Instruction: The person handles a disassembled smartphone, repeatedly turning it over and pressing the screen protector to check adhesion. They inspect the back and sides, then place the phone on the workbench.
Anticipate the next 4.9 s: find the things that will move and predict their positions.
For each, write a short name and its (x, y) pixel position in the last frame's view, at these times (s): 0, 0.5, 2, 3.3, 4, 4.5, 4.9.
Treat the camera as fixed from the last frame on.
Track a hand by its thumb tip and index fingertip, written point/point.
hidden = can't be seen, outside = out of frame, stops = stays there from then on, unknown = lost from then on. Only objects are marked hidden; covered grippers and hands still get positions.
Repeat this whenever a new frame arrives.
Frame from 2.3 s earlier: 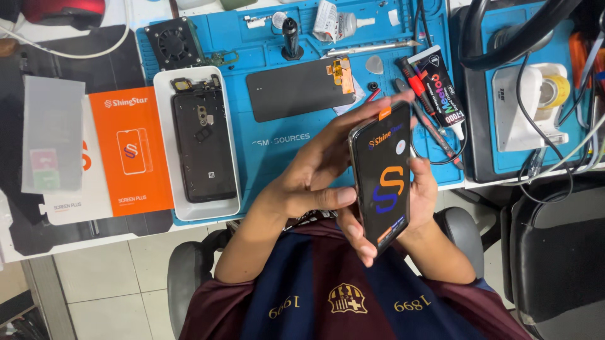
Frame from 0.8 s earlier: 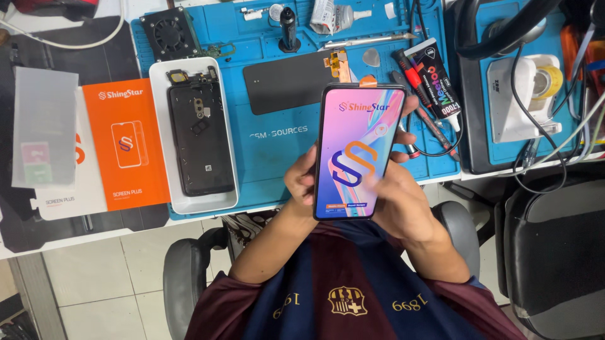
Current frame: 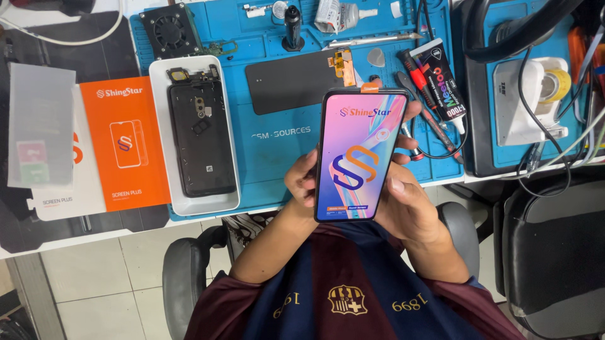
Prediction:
smartphone with ShineStar screen film and open back: (359, 155) (370, 150) (382, 118) (373, 124) (372, 120) (363, 117) (366, 116)
left hand: (311, 151)/(375, 94) (317, 145)/(359, 118) outside outside (359, 179)/(297, 102) (380, 165)/(305, 76) (383, 165)/(309, 74)
right hand: (398, 181)/(345, 160) (422, 177)/(358, 155) (467, 123)/(361, 99) (433, 122)/(346, 112) (415, 123)/(370, 108) (413, 122)/(371, 101) (409, 120)/(371, 103)

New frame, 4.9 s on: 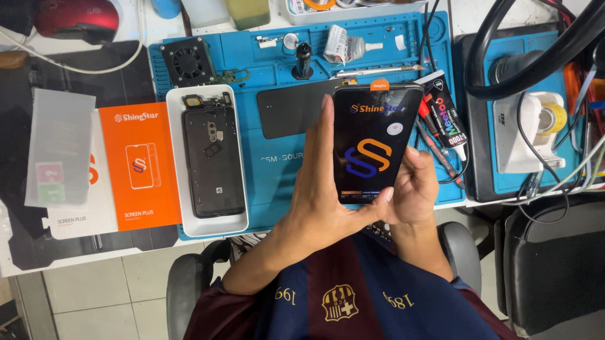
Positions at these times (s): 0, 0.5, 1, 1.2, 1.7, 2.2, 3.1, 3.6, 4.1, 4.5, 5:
smartphone with ShineStar screen film and open back: (373, 144) (375, 144) (373, 142) (365, 132) (362, 133) (368, 133) (381, 137) stops
left hand: (391, 192)/(323, 107) (391, 192)/(323, 108) (391, 188)/(320, 106) (392, 186)/(313, 102) (376, 184)/(330, 98) (386, 177)/(324, 100) (388, 214)/(333, 131) (388, 215)/(337, 133) (387, 216)/(333, 130) stops
right hand: (415, 146)/(377, 128) (419, 147)/(381, 123) (419, 152)/(380, 126) (411, 156)/(360, 138) (382, 172)/(388, 92) (395, 163)/(372, 119) (422, 144)/(379, 117) (421, 145)/(381, 121) (428, 145)/(374, 121) (425, 145)/(375, 118) (421, 144)/(379, 116)

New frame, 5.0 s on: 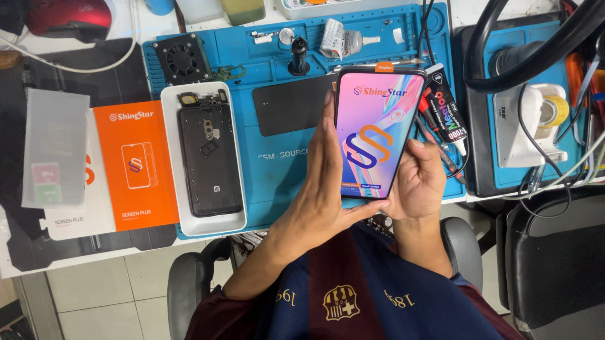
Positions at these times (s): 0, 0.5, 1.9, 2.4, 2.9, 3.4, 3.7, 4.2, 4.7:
smartphone with ShineStar screen film and open back: (376, 132) (377, 133) (373, 135) (346, 153) (347, 197) (345, 187) (339, 187) (347, 172) (349, 177)
left hand: (387, 210)/(328, 121) (388, 210)/(329, 121) (384, 212)/(324, 122) (328, 210)/(246, 126) (297, 222)/(324, 151) (296, 233)/(315, 156) (292, 220)/(314, 158) (296, 207)/(302, 140) (294, 211)/(308, 139)
right hand: (419, 139)/(376, 111) (418, 139)/(380, 110) (425, 138)/(367, 118) (409, 127)/(331, 139) (396, 160)/(338, 163) (400, 150)/(346, 178) (378, 172)/(335, 187) (387, 174)/(345, 150) (394, 170)/(340, 162)

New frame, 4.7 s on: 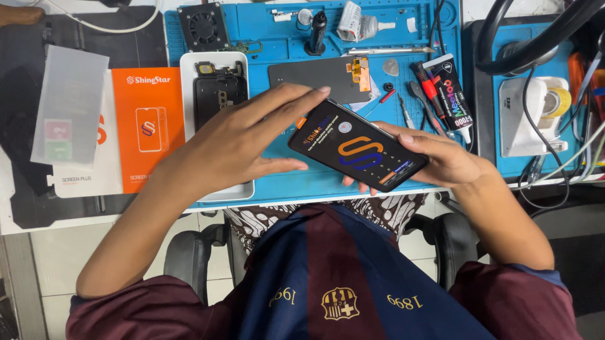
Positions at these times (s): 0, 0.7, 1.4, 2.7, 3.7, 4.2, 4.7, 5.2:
smartphone with ShineStar screen film and open back: (356, 146) (355, 147) (359, 148) (365, 146) (371, 148) (383, 160) (379, 167) (377, 165)
left hand: (302, 173)/(324, 92) (326, 137)/(378, 65) (320, 129)/(384, 55) (339, 125)/(392, 53) (331, 141)/(389, 54) (353, 180)/(362, 115) (342, 177)/(396, 105) (342, 174)/(391, 90)
right hand: (402, 136)/(347, 134) (399, 146)/(324, 152) (399, 150)/(344, 148) (405, 147)/(348, 140) (418, 142)/(342, 142) (462, 150)/(366, 147) (473, 170)/(379, 146) (464, 165)/(382, 148)

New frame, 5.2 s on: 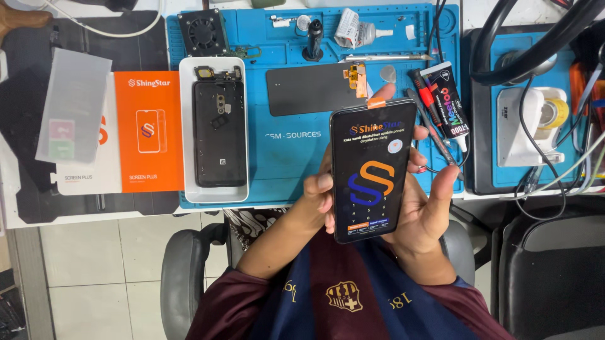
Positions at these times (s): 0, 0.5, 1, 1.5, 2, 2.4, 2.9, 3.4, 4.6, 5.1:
smartphone with ShineStar screen film and open back: (371, 171) (369, 172) (368, 172) (367, 172) (365, 171) (365, 172) (364, 171) (368, 171) (340, 152) (327, 150)
left hand: (330, 182)/(384, 96) (327, 187)/(391, 104) (332, 187)/(394, 97) (325, 176)/(395, 96) (327, 172)/(392, 97) (326, 173)/(391, 98) (318, 171)/(399, 104) (322, 167)/(400, 107) (314, 183)/(288, 118) (292, 183)/(284, 131)
right hand: (460, 172)/(378, 152) (461, 176)/(367, 148) (460, 176)/(375, 145) (460, 177)/(371, 146) (459, 176)/(372, 146) (452, 173)/(368, 153) (413, 172)/(362, 155) (416, 172)/(366, 156) (345, 186)/(352, 117) (331, 185)/(343, 114)

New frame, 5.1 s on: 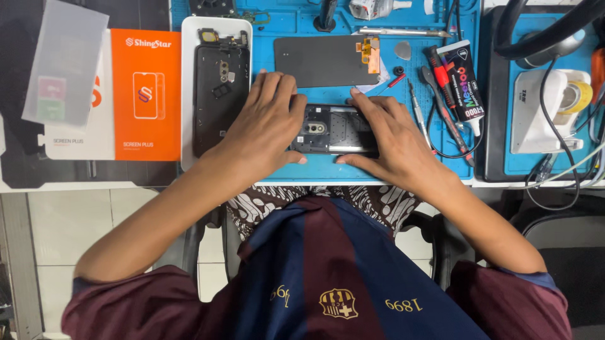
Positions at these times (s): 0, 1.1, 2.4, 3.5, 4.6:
smartphone with ShineStar screen film and open back: (336, 129) (345, 132) (345, 132) (345, 132) (349, 136)
left hand: (298, 161)/(293, 106) (244, 195)/(209, 132) (344, 176)/(344, 149) (391, 143)/(387, 136) (344, 164)/(324, 94)
right hand: (339, 166)/(358, 89) (483, 95)/(492, 83) (392, 165)/(405, 88) (418, 150)/(419, 138) (378, 164)/(392, 88)

